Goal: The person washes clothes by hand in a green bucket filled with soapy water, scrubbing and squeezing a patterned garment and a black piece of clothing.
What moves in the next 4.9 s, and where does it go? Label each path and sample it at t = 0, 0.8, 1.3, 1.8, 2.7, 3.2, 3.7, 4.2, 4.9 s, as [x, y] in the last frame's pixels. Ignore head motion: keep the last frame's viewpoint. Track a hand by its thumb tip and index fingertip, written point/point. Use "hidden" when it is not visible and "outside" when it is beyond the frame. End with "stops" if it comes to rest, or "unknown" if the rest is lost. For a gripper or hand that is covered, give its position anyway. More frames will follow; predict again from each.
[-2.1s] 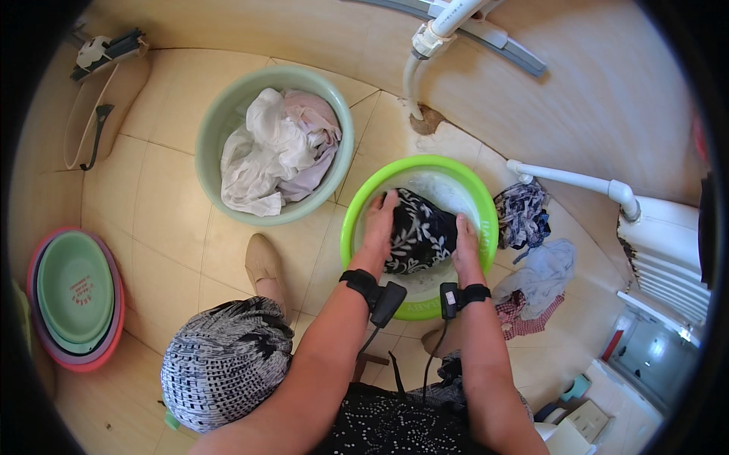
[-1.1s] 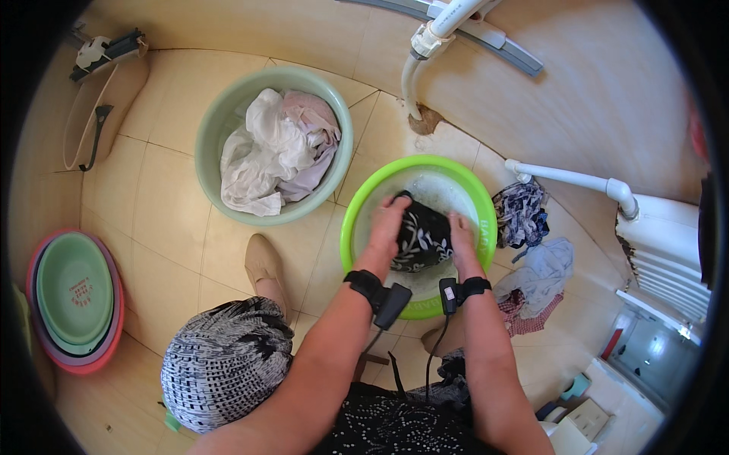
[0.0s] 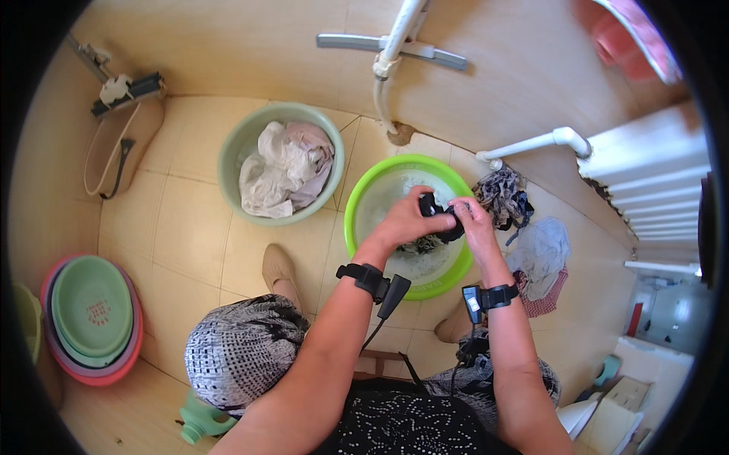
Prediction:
black and white floral garment: [433, 227] [421, 237] [428, 246] [420, 237] [426, 240] [409, 227] [401, 225] [415, 236] [393, 229]
left hand: [441, 216]/[431, 201] [430, 289]/[434, 272] [397, 218]/[412, 231] [408, 208]/[401, 217] [402, 250]/[391, 235] [380, 204]/[373, 204] [383, 198]/[393, 201] [407, 212]/[410, 214] [388, 203]/[396, 208]
right hand: [452, 203]/[447, 202] [447, 227]/[432, 234] [447, 233]/[423, 228] [435, 243]/[440, 229] [461, 253]/[466, 231] [437, 208]/[443, 208] [405, 223]/[407, 208] [421, 218]/[427, 216] [393, 238]/[388, 224]

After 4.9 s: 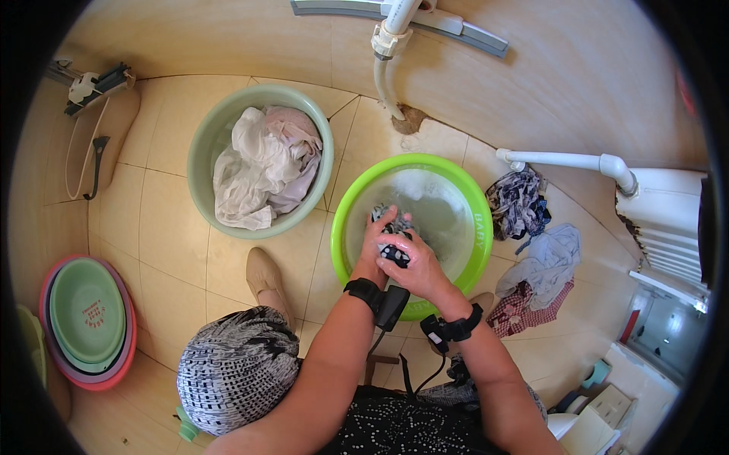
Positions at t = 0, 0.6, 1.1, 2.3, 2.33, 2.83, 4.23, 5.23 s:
black and white floral garment: [393, 239] [406, 236] [396, 236] [410, 245] [415, 244] [404, 243] [408, 234] [414, 229]
left hand: [390, 206]/[399, 210] [396, 231]/[390, 225] [394, 209]/[404, 214] [397, 231]/[387, 225] [396, 230]/[387, 225] [401, 219]/[407, 215] [393, 220]/[395, 218] [386, 208]/[394, 206]
right hand: [392, 254]/[386, 236] [416, 233]/[427, 219] [396, 240]/[400, 226] [428, 236]/[436, 220] [432, 235]/[438, 219] [394, 230]/[398, 224] [416, 222]/[438, 208] [448, 207]/[453, 206]

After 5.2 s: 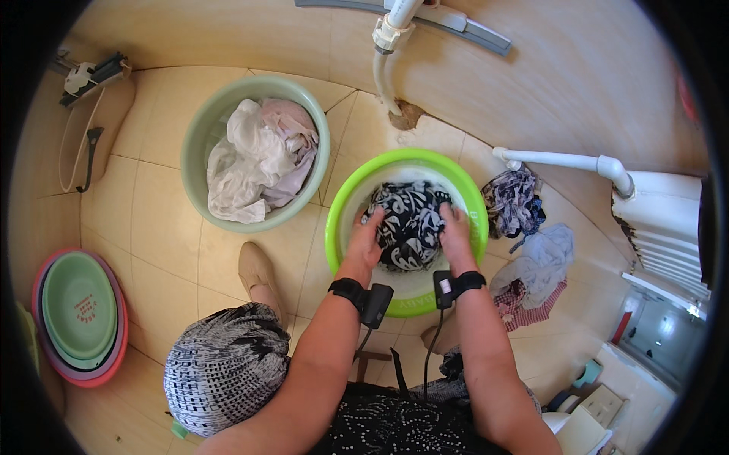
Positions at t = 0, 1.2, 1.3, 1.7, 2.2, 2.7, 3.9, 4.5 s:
black and white floral garment: [409, 225] [401, 239] [408, 240] [398, 233] [402, 232] [389, 233] [398, 235] [399, 235]
left hand: [381, 204]/[389, 201] [385, 222]/[388, 222] [384, 215]/[388, 215] [391, 201]/[402, 208] [396, 230]/[388, 225] [387, 205]/[386, 199] [388, 206]/[397, 208] [381, 210]/[384, 210]
right hand: [443, 204]/[448, 204] [411, 227]/[426, 214] [429, 226]/[440, 207] [384, 248]/[390, 235] [415, 232]/[424, 215] [385, 263]/[382, 236] [393, 226]/[398, 217] [428, 222]/[425, 211]

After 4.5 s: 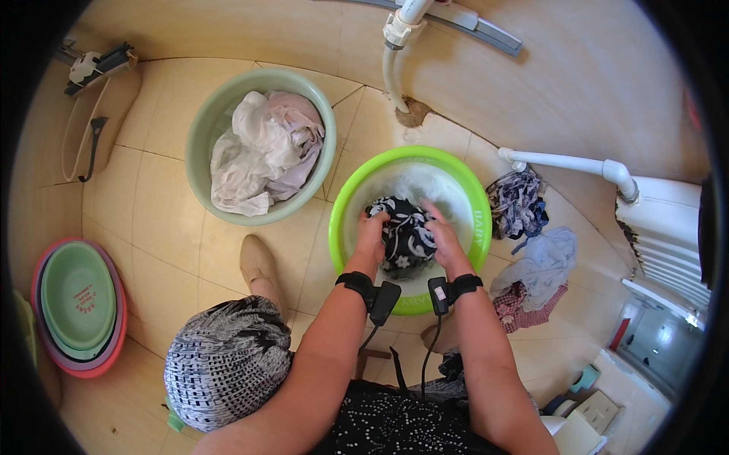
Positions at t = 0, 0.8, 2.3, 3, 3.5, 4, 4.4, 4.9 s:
left hand: [385, 207]/[389, 207] [385, 202]/[388, 203] [390, 203]/[402, 206] [397, 221]/[377, 211] [389, 204]/[405, 210] [387, 203]/[382, 201] [386, 207]/[379, 201] [400, 201]/[410, 205]
right hand: [432, 221]/[430, 210] [431, 216]/[444, 211] [396, 250]/[390, 227] [416, 226]/[430, 209] [385, 255]/[385, 230] [434, 215]/[445, 213] [405, 241]/[395, 222] [423, 209]/[429, 210]

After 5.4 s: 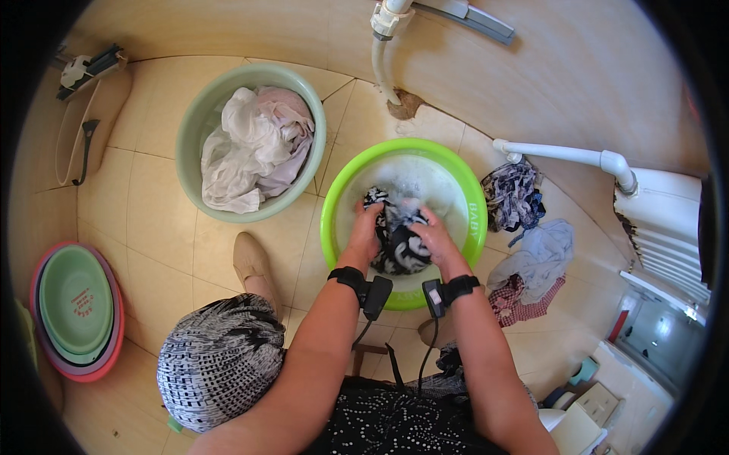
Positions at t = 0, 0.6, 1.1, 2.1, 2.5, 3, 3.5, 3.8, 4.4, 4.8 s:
black and white floral garment: [398, 233] [411, 228] [396, 240] [401, 234] [394, 239] [405, 232] [394, 235] [411, 224] [390, 222] [407, 223]
left hand: [378, 198]/[378, 195] [386, 193]/[392, 197] [376, 198]/[383, 200] [373, 192]/[378, 197] [387, 204]/[393, 207] [380, 205]/[365, 196] [389, 193]/[404, 197] [380, 185]/[392, 185] [380, 187]/[391, 189] [367, 186]/[380, 185]
right hand: [409, 226]/[408, 212] [438, 199]/[439, 200] [394, 232]/[392, 210] [412, 222]/[418, 198] [384, 219]/[390, 205] [416, 218]/[430, 198] [385, 224]/[395, 205] [442, 201]/[453, 200] [381, 255]/[381, 236] [446, 194]/[445, 195]

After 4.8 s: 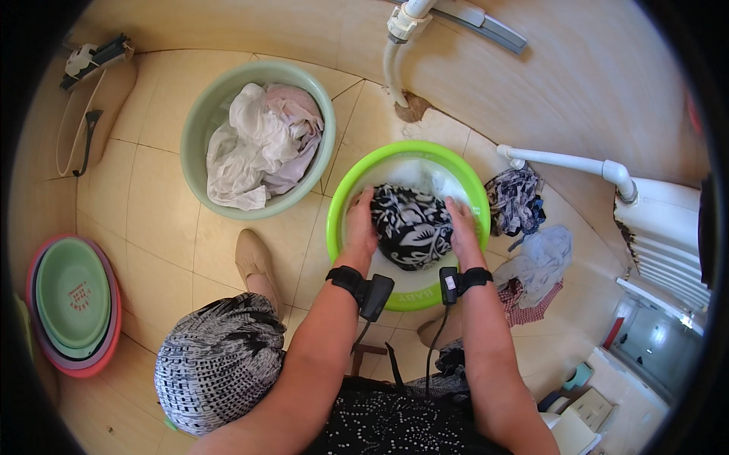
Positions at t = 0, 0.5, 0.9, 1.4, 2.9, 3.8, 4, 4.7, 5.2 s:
black and white floral garment: [410, 225] [394, 232] [402, 232] [461, 227] [404, 211] [397, 223] [405, 218] [394, 220] [403, 217]
left hand: [372, 187]/[384, 186] [382, 197]/[391, 200] [403, 196]/[408, 202] [405, 182]/[400, 171] [389, 203]/[374, 182] [392, 200]/[400, 206] [376, 181]/[375, 179] [392, 191]/[403, 193] [387, 212]/[370, 200]
right hand: [449, 197]/[448, 199] [393, 240]/[396, 213] [406, 211]/[414, 208] [537, 239]/[536, 222] [427, 218]/[444, 204] [402, 212]/[410, 216] [438, 216]/[447, 214] [386, 239]/[386, 214] [421, 224]/[435, 207]

